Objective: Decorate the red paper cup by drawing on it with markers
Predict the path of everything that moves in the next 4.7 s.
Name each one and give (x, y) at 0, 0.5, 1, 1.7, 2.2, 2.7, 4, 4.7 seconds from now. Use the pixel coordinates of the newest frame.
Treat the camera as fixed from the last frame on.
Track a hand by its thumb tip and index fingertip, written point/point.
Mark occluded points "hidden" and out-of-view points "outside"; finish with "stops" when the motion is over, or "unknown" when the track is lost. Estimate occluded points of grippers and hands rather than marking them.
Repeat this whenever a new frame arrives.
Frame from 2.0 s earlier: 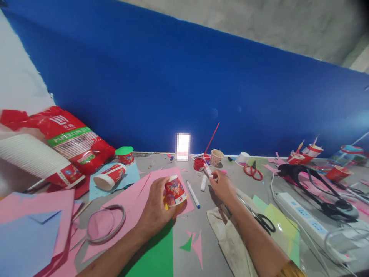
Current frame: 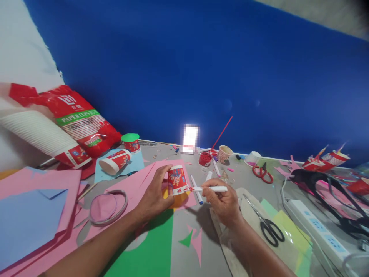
white marker with red tip: (208, 189) (207, 188) (207, 189) (207, 189) (208, 188) (208, 190) (204, 194) (216, 186)
left hand: (173, 192)/(173, 167) (173, 193)/(174, 167) (176, 192)/(173, 167) (176, 194)/(174, 168) (180, 195)/(175, 169) (181, 195)/(176, 169) (182, 199)/(178, 171) (181, 195)/(174, 167)
right hand: (204, 187)/(201, 192) (203, 187)/(200, 191) (204, 187)/(201, 194) (205, 186)/(202, 193) (205, 186)/(202, 192) (206, 187)/(203, 195) (201, 191)/(198, 198) (212, 182)/(210, 190)

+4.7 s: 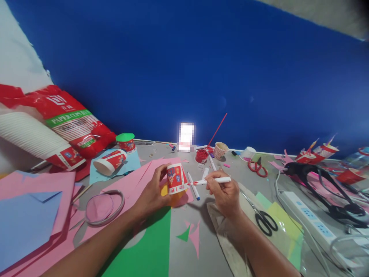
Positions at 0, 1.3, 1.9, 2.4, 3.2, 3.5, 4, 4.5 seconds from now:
red paper cup: (176, 178) (177, 178) (182, 190) (178, 183) (179, 183) (178, 180) (178, 179) (173, 175)
white marker with red tip: (211, 181) (204, 171) (193, 177) (207, 187) (207, 187) (210, 184) (210, 185) (215, 179)
left hand: (178, 192)/(170, 165) (180, 197)/(173, 168) (181, 208)/(182, 172) (182, 199)/(177, 170) (181, 199)/(176, 170) (177, 195)/(174, 167) (176, 196)/(174, 168) (174, 188)/(168, 164)
right hand: (207, 177)/(206, 186) (193, 186)/(196, 167) (185, 211)/(186, 173) (202, 185)/(200, 190) (203, 184)/(202, 192) (207, 180)/(206, 189) (206, 182)/(205, 190) (211, 175)/(209, 182)

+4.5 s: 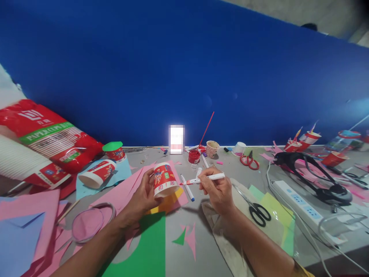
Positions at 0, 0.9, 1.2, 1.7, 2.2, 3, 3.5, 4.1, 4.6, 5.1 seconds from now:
red paper cup: (164, 180) (164, 180) (168, 181) (174, 179) (169, 184) (167, 181) (168, 182) stops
white marker with red tip: (205, 179) (199, 177) (191, 184) (191, 185) (205, 174) (202, 176) stops
left hand: (165, 194)/(159, 170) (168, 195)/(159, 169) (171, 199)/(162, 172) (171, 199)/(163, 170) (172, 197)/(165, 173) (165, 197)/(160, 170) (166, 198)/(162, 170) stops
right hand: (200, 176)/(200, 182) (191, 180)/(191, 177) (184, 190)/(184, 184) (188, 187)/(183, 187) (199, 176)/(194, 174) (197, 171)/(197, 178) (198, 170)/(198, 177) (194, 173)/(196, 181) (192, 176)/(194, 183) (195, 174)/(196, 182)

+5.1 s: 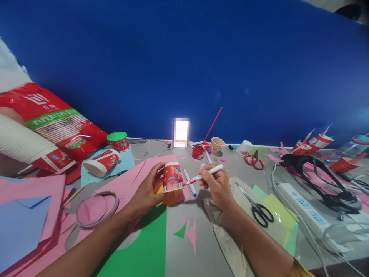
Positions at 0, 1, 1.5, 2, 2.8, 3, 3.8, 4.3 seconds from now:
red paper cup: (172, 177) (168, 184) (168, 184) (169, 184) (169, 186) (169, 181) (170, 175) (171, 176)
white marker with red tip: (205, 175) (196, 190) (197, 188) (196, 187) (199, 185) (202, 182) (207, 183) (206, 183)
left hand: (168, 193)/(167, 164) (176, 194)/(170, 168) (176, 195)/(171, 168) (177, 195)/(171, 168) (175, 194)/(172, 168) (170, 190)/(170, 166) (172, 186)/(161, 161) (172, 187)/(162, 161)
right hand: (200, 170)/(200, 178) (188, 189)/(186, 196) (190, 187)/(188, 194) (189, 186)/(188, 194) (193, 183)/(192, 190) (197, 180)/(194, 183) (201, 181)/(198, 185) (199, 181)/(196, 186)

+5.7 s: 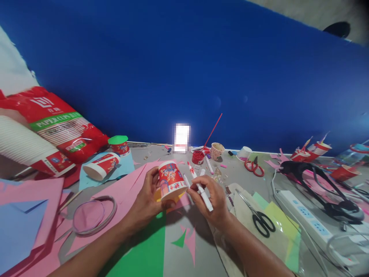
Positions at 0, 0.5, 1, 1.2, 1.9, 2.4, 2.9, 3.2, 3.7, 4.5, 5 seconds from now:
white marker with red tip: (200, 188) (198, 191) (208, 193) (204, 197) (201, 198) (203, 195) (209, 188) (205, 189) (202, 192) (208, 183) (199, 191)
left hand: (176, 201)/(162, 168) (175, 199)/(168, 169) (173, 195)/(167, 170) (173, 196)/(166, 169) (173, 197)/(167, 171) (173, 197)/(167, 171) (166, 193)/(163, 165) (169, 193)/(163, 167) (170, 195)/(164, 168) (172, 193)/(164, 167) (176, 198)/(168, 170)
right hand: (191, 188)/(191, 186) (193, 190)/(188, 190) (201, 191)/(193, 190) (197, 192)/(194, 201) (195, 193)/(193, 202) (195, 191)/(193, 201) (203, 184)/(201, 188) (200, 187)/(197, 192) (197, 190)/(194, 196) (200, 183)/(197, 178) (193, 189)/(190, 190)

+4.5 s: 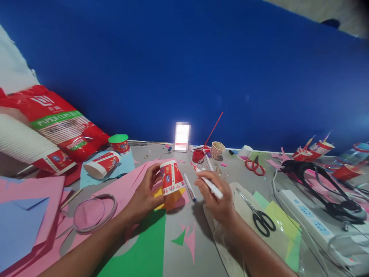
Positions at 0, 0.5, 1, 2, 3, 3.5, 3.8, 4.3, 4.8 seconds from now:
white marker with red tip: (208, 182) (198, 190) (202, 192) (203, 195) (207, 188) (204, 189) (206, 189) (210, 186) (200, 185)
left hand: (172, 191)/(164, 166) (176, 197)/(168, 168) (175, 198)/(169, 172) (176, 198)/(168, 171) (171, 191)/(164, 165) (170, 193)/(164, 166) (170, 193)/(166, 166) stops
right hand: (199, 182)/(197, 177) (193, 188)/(190, 189) (193, 192)/(187, 189) (197, 190)/(195, 200) (201, 186)/(198, 190) (200, 188)/(198, 193) (201, 186)/(200, 192) (204, 183)/(201, 188) (191, 187)/(190, 185)

